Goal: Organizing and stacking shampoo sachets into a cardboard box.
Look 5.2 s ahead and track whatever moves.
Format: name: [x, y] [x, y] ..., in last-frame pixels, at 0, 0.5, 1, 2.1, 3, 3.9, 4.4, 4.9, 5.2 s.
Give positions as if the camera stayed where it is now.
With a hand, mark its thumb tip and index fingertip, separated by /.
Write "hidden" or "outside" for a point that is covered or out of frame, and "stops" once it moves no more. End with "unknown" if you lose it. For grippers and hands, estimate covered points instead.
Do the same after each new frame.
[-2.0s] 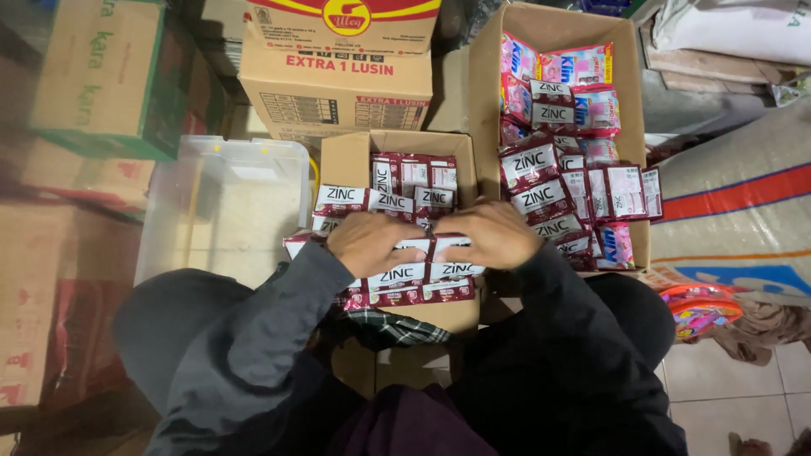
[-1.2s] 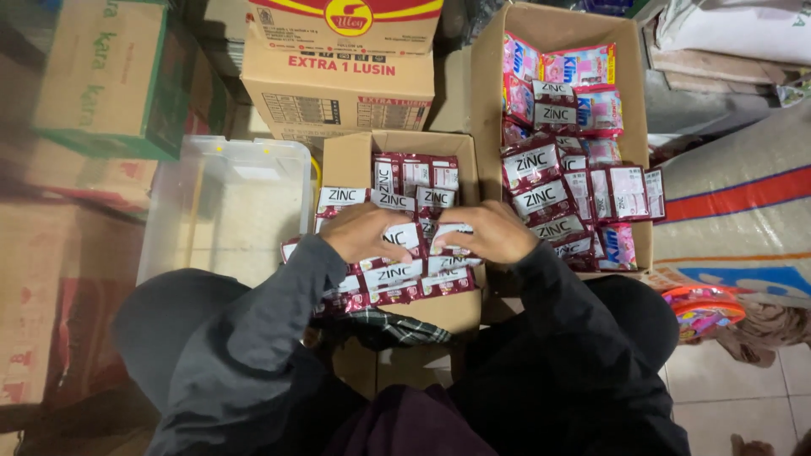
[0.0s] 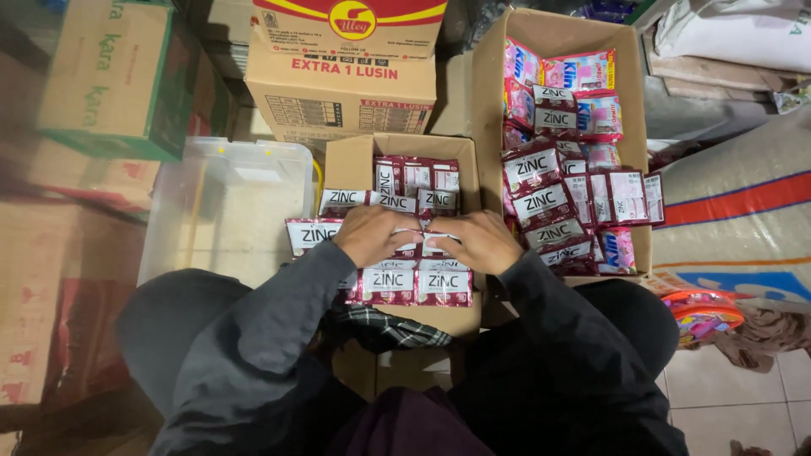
left hand: [416, 236]/[418, 236] [409, 226]/[413, 231] [416, 238]/[413, 230] [410, 248]/[398, 248] [410, 252]/[404, 250] [406, 257]/[393, 251] [405, 252]/[401, 245] [418, 250]/[420, 224] [424, 240]/[427, 235]
right hand: [438, 243]/[433, 233] [437, 238]/[435, 228] [437, 234]/[437, 223] [432, 250]/[423, 241] [422, 250]/[415, 248] [426, 261]/[415, 224] [417, 251]/[424, 232] [437, 237]/[438, 236] [442, 243]/[438, 235]

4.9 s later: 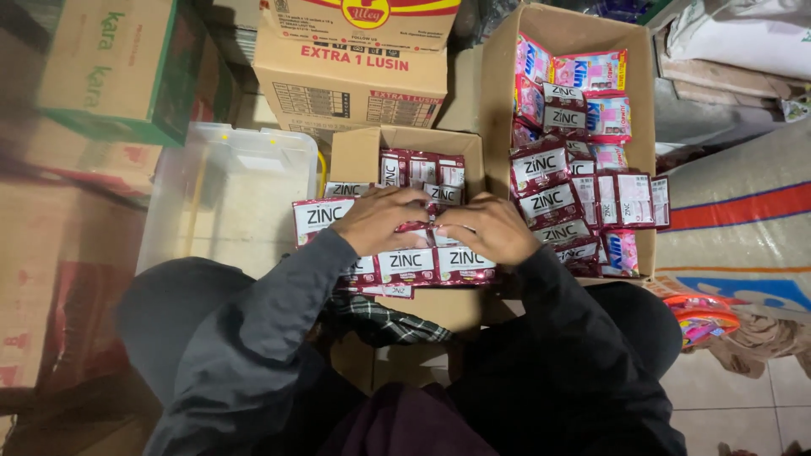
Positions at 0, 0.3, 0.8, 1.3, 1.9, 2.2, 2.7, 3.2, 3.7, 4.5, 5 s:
maroon ZINC shampoo sachet sheet: [390, 243] [392, 243] [392, 245] [391, 245] [380, 246] [380, 246] [387, 246] [381, 248] [379, 246] stops
maroon ZINC shampoo sachet strip: hidden hidden hidden hidden [445, 248] [445, 231] [458, 228] [457, 226] [457, 226] [465, 228] [450, 232]
left hand: [424, 244]/[426, 217] [431, 234]/[433, 229] [422, 231]/[432, 233] [417, 220]/[425, 226] [411, 214]/[414, 221] [412, 212]/[415, 219] [403, 217]/[412, 192] [426, 261]/[416, 242] [425, 254]/[418, 243] [424, 252]/[420, 242] [415, 265]/[419, 245]
right hand: [444, 231]/[445, 231] [448, 238]/[444, 229] [440, 235]/[439, 235] [448, 227]/[446, 212] [456, 212]/[469, 221] [446, 238]/[446, 210] [455, 233]/[454, 217] [452, 240]/[449, 222] [452, 232]/[451, 217] [453, 227]/[458, 208] [451, 236]/[468, 228]

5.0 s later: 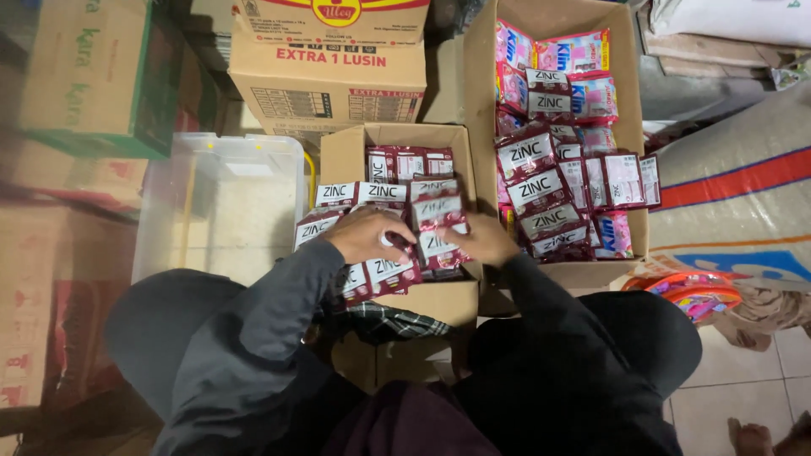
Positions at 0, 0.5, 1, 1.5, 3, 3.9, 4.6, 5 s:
maroon ZINC shampoo sachet sheet: [365, 244] [361, 232] [354, 233] [357, 230] [407, 224] [425, 221] [424, 229] [421, 231]
maroon ZINC shampoo sachet strip: [438, 231] [436, 216] [460, 231] [609, 158] [595, 121] stops
left hand: [407, 265]/[410, 244] [400, 272]/[411, 208] [391, 245]/[390, 208] [389, 241]/[386, 183] [380, 201]/[361, 172] [403, 211]/[396, 181] [410, 234]/[406, 221] [407, 229]/[406, 224]
right hand: [442, 234]/[460, 225] [438, 214]/[422, 161] [479, 214]/[469, 190] [595, 182]/[658, 127] [445, 230]/[424, 223] [456, 198]/[452, 182] [435, 231]/[429, 211] [429, 231]/[425, 224]

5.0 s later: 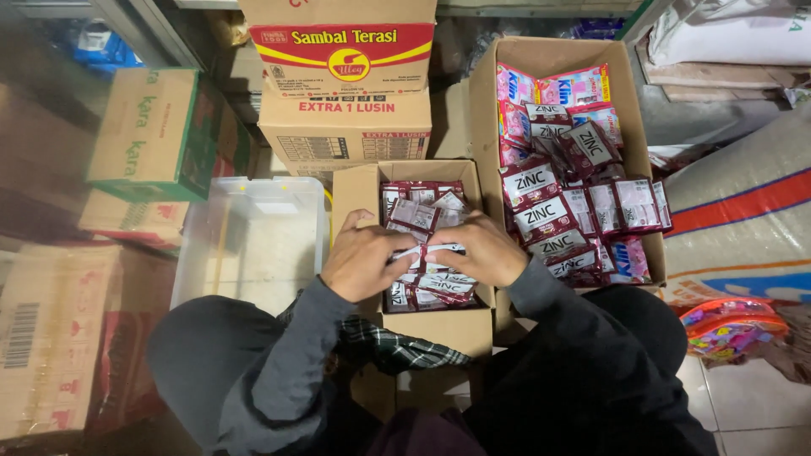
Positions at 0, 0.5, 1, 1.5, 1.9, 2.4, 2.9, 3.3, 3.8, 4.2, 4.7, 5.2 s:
maroon ZINC shampoo sachet sheet: [424, 260] [423, 260] [424, 255] [436, 250] [431, 253] [424, 254] [430, 264] [419, 246] [409, 244] [403, 231] [426, 250] [422, 248]
left hand: [411, 257]/[411, 253] [412, 249]/[417, 258] [395, 226]/[399, 235] [371, 275]/[406, 214] [406, 242]/[407, 235] [405, 238]/[407, 237] [404, 236]/[413, 235] [364, 210]/[367, 203] [363, 202]/[369, 202] [302, 183]/[353, 220] [406, 252]/[413, 240] [363, 210]/[375, 207]
right hand: [432, 259]/[429, 252] [430, 260]/[429, 252] [441, 253]/[435, 232] [468, 215]/[471, 176] [448, 262]/[451, 233] [442, 257]/[437, 246] [450, 274]/[429, 255] [460, 228]/[452, 213] [455, 229]/[439, 187] [433, 248]/[439, 226] [442, 265]/[442, 247] [452, 232]/[442, 222]

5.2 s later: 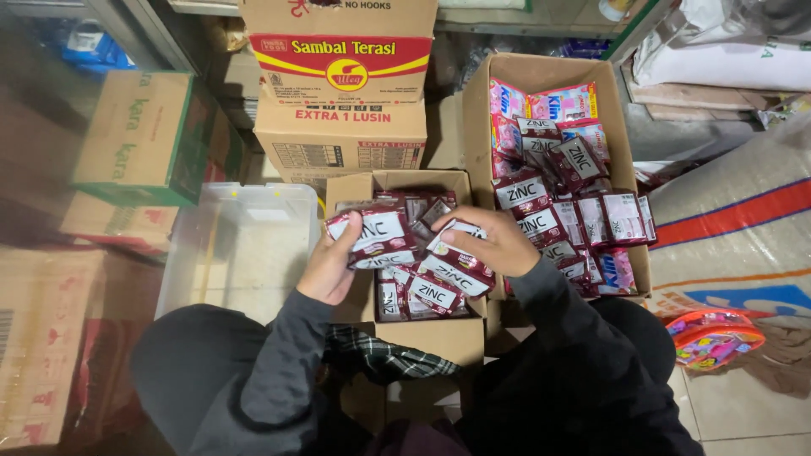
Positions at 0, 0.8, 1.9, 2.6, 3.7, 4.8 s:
maroon ZINC shampoo sachet sheet: [416, 253] [412, 251] [407, 261] [419, 253] [406, 248] [389, 244]
left hand: [356, 216]/[369, 212] [351, 242]/[378, 233] [384, 230]/[389, 229] [397, 277]/[402, 240] [388, 251]/[387, 223] [343, 208]/[366, 207]
right hand: [445, 238]/[436, 228] [439, 265]/[431, 250] [432, 268]/[433, 253] [450, 245]/[449, 220] [433, 267]/[430, 260] [433, 267]/[425, 254]

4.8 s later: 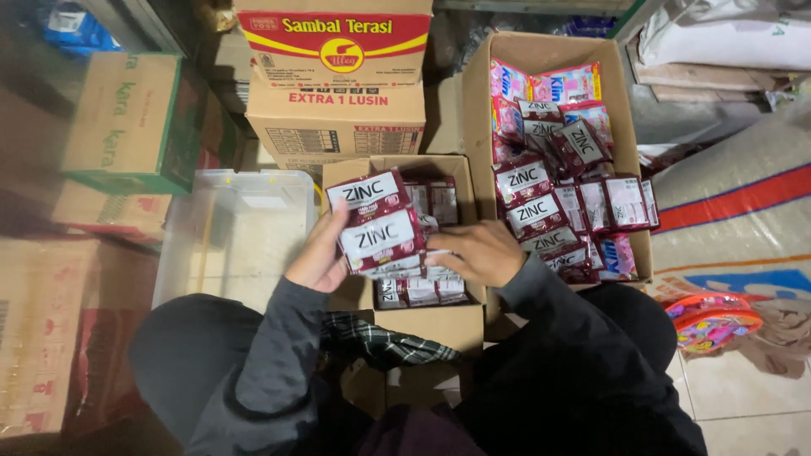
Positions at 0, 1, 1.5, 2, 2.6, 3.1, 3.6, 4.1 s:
maroon ZINC shampoo sachet sheet: [390, 234] [421, 249] [413, 255] [413, 254] [412, 254] [400, 277] [420, 260] [408, 253]
left hand: [344, 197]/[367, 196] [381, 222]/[391, 218] [360, 218]/[390, 224] [390, 238]/[400, 236] [360, 217]/[378, 211] [339, 205]/[379, 213] [388, 260]/[395, 233] [369, 223]/[374, 219]
right hand: [434, 258]/[427, 245] [445, 234]/[441, 203] [441, 253]/[442, 243] [443, 253]/[435, 248] [453, 225]/[444, 210] [428, 282]/[425, 233] [436, 261]/[449, 226] [431, 255]/[442, 244]

